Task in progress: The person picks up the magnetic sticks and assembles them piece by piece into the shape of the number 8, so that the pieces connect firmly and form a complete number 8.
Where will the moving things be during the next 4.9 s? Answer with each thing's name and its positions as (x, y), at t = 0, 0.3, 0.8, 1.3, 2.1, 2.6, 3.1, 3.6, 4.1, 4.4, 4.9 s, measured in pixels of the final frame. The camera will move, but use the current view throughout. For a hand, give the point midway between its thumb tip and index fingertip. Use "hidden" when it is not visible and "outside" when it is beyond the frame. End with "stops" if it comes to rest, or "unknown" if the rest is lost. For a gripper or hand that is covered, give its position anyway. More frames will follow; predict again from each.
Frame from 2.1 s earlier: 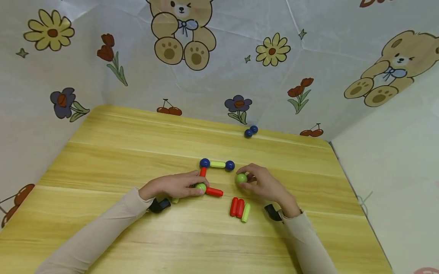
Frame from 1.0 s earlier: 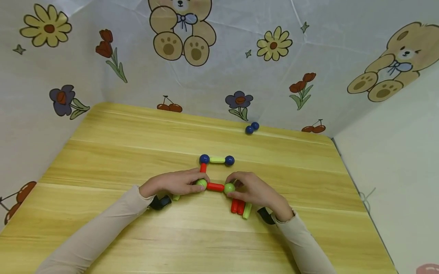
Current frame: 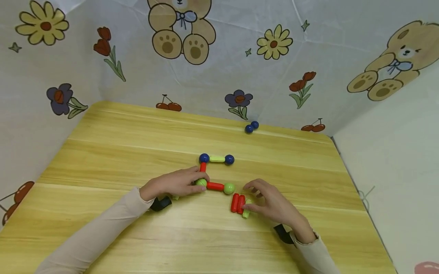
light green magnetic stick: (246, 209) (246, 208) (255, 196) (248, 176) (232, 174) (231, 172) stops
left hand: (209, 188) (209, 188) (209, 188) (209, 189) (209, 188) (209, 188) (209, 188) (209, 188) (209, 187) (208, 185) (197, 183)
right hand: (246, 199) (249, 209) (258, 199) (247, 180) (232, 174) (233, 172) (234, 163) stops

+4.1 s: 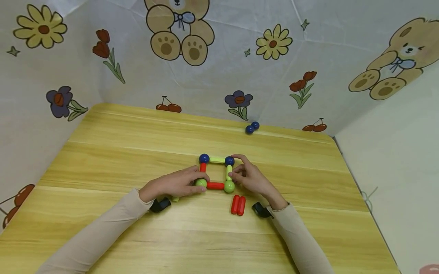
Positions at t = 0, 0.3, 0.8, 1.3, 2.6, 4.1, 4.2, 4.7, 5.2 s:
light green magnetic stick: (176, 199) (176, 199) (176, 199) (177, 193) (196, 195) stops
blue magnetic ball: (249, 129) (249, 129) (249, 129) (249, 129) (249, 129) (248, 130) (249, 130) (247, 134) (250, 143)
left hand: (209, 188) (208, 187) (197, 184) (183, 193) (202, 201) (204, 189) stops
right hand: (233, 166) (232, 166) (232, 166) (230, 170) (230, 166) (253, 126) (252, 127) (250, 134) (252, 143)

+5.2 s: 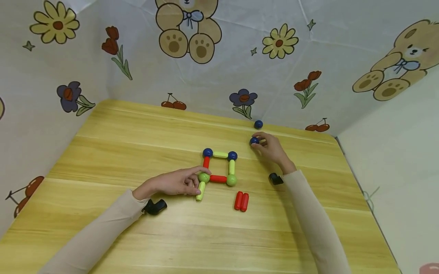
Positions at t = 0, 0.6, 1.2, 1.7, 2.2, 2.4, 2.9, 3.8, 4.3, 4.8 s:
blue magnetic ball: (254, 142) (238, 153) (209, 196) (200, 206) (200, 207) (199, 207) (197, 206) (200, 203) stops
red magnetic stick: (238, 201) (238, 201) (238, 201) (238, 201) (238, 201) (238, 201) (238, 201) (236, 202) (231, 200) (223, 201)
right hand: (256, 141) (239, 154) (209, 199) (199, 210) (200, 211) (199, 212) (201, 209) (238, 202) (235, 201) (225, 203)

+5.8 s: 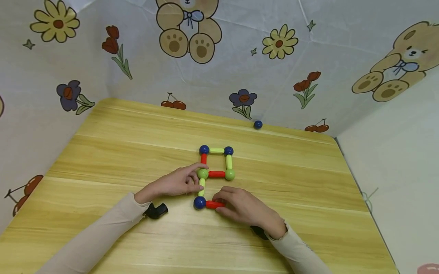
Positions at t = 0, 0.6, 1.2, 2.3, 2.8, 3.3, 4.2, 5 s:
blue magnetic ball: (258, 124) (258, 124) (258, 124) (256, 124) (256, 123) (259, 123) (254, 153) (233, 191)
left hand: (209, 179) (211, 180) (210, 181) (210, 204) (211, 209) (210, 210) (207, 209) (209, 206)
right hand: (217, 207) (220, 205) (245, 160) (260, 126) (259, 125) (262, 124) (252, 154) (230, 196)

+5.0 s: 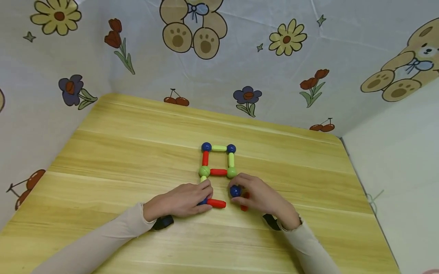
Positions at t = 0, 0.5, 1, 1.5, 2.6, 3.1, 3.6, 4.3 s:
blue magnetic ball: (235, 191) (233, 202) stops
red magnetic stick: (245, 202) (245, 202) (245, 202) (245, 201) (232, 188) stops
right hand: (233, 195) (229, 206) (236, 199) (242, 198) (233, 182) (234, 178) stops

